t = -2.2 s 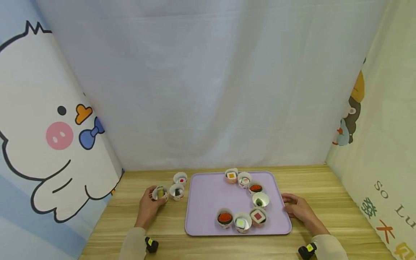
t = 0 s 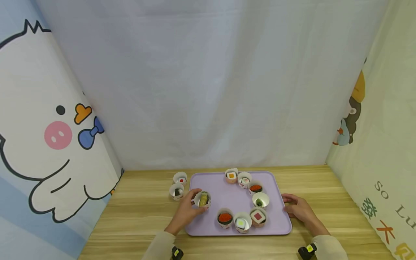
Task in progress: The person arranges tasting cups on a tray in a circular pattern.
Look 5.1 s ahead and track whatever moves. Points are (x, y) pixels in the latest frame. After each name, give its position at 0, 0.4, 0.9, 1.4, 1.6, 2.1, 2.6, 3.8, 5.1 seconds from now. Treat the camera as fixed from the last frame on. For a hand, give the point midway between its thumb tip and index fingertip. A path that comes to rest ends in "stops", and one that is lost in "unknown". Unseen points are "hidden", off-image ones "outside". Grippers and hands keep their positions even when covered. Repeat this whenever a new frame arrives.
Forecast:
cup with yellow sushi: (202, 200) (207, 202) (211, 205) (213, 206) stops
left hand: (202, 195) (208, 197) (211, 199) (213, 201) (213, 202) (212, 201) (206, 197) (179, 181) (177, 186)

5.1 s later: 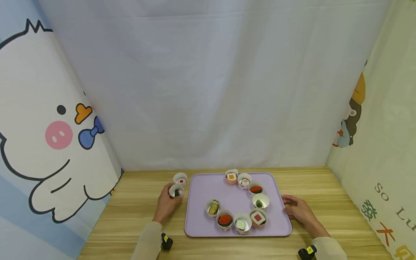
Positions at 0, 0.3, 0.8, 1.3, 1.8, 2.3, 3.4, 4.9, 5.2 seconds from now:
cup with dark seaweed sushi: (176, 192) (176, 192) (176, 193) (178, 188) (187, 184) (201, 184) (210, 190) (212, 194) (212, 194)
left hand: (177, 186) (177, 187) (177, 187) (179, 183) (188, 178) (200, 179) (210, 185) (201, 179) (196, 175)

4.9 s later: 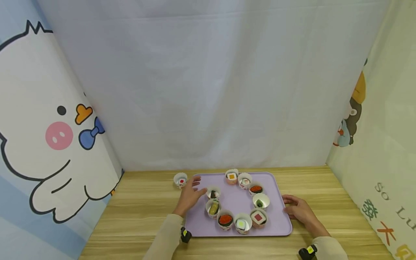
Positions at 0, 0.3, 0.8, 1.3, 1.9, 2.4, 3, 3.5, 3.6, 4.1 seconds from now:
cup with red-centered white sushi: (181, 181) (181, 181) (181, 181) (180, 180) (181, 180) (181, 181) (185, 176) (195, 171) (198, 170) (211, 172)
left hand: (202, 179) (196, 175) (184, 172) (180, 173) (180, 175) (181, 177) (185, 171) (195, 167) (197, 166) (210, 168)

